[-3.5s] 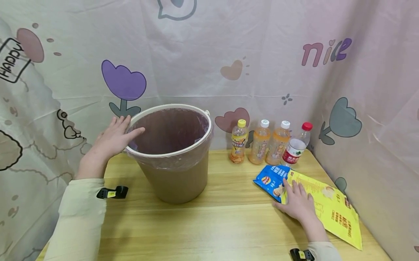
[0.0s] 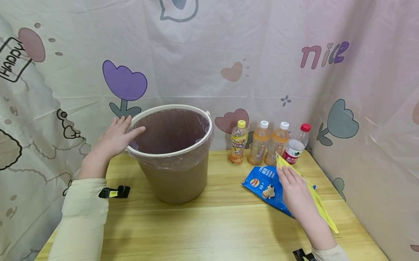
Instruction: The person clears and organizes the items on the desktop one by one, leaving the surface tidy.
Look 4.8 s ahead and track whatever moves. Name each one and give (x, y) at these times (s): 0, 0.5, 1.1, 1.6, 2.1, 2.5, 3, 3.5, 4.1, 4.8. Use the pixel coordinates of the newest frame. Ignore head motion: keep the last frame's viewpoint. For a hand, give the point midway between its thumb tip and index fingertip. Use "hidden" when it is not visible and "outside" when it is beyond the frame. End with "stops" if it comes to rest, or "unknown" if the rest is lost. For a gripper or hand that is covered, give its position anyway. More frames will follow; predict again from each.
yellow snack bag: (310, 191) (294, 174) (295, 175) (297, 179) (296, 177) (294, 165) (286, 149) (279, 129) (260, 111) (231, 100)
right hand: (278, 179) (284, 170) (291, 159) (292, 160) (289, 160) (286, 153) (279, 138) (272, 123) (251, 104) (222, 94)

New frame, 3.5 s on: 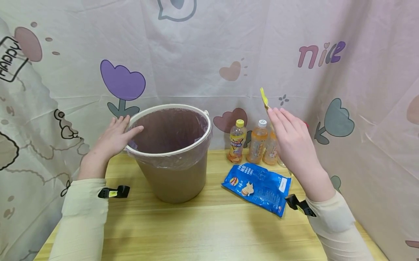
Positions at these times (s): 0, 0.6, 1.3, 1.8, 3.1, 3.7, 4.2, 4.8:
yellow snack bag: (277, 128) (258, 110) (229, 100) (201, 102) (191, 122) (191, 122) hidden hidden
right hand: (271, 122) (250, 104) (221, 93) (191, 98) (142, 132) (141, 137) (141, 137) (151, 133)

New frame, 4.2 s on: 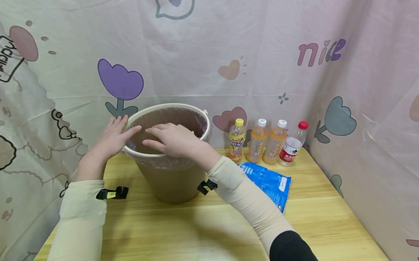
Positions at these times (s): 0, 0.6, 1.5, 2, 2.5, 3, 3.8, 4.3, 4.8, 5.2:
blue chip bag: (266, 183) (266, 183) (266, 183) (266, 183) (266, 183) (266, 183) (266, 183) (257, 184) stops
right hand: (139, 138) (149, 133) (196, 139) (224, 156) (244, 173) (263, 184) (282, 195) (279, 197) (274, 198) (269, 199)

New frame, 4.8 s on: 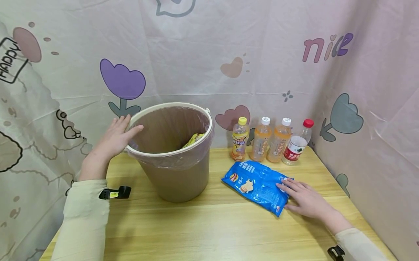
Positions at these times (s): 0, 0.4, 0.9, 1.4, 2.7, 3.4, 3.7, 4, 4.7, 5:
blue chip bag: (258, 186) (257, 186) (253, 185) (251, 183) (249, 180) (251, 179) (253, 179) (253, 175) (256, 164) (261, 156)
right hand: (278, 198) (273, 199) (267, 199) (264, 201) (261, 194) (264, 188) (264, 185) (265, 181) (272, 169) (276, 163)

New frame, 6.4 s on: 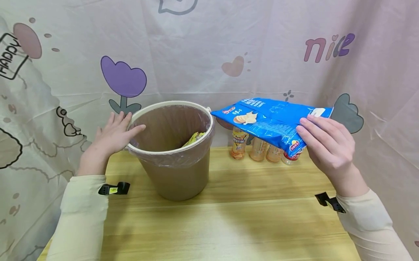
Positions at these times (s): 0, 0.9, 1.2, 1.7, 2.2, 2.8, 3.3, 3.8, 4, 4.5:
blue chip bag: (273, 122) (238, 128) (230, 133) (223, 130) (210, 128) (194, 129) (187, 128) (179, 130) (178, 130) (181, 135)
right hand: (295, 131) (262, 134) (251, 140) (242, 136) (229, 132) (213, 132) (204, 134) (195, 137) (192, 137) (187, 140)

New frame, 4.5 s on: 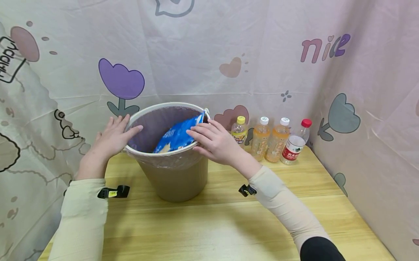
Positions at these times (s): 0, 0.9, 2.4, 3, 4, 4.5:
right hand: (184, 141) (195, 143) (254, 152) (279, 150) (306, 143) (305, 135)

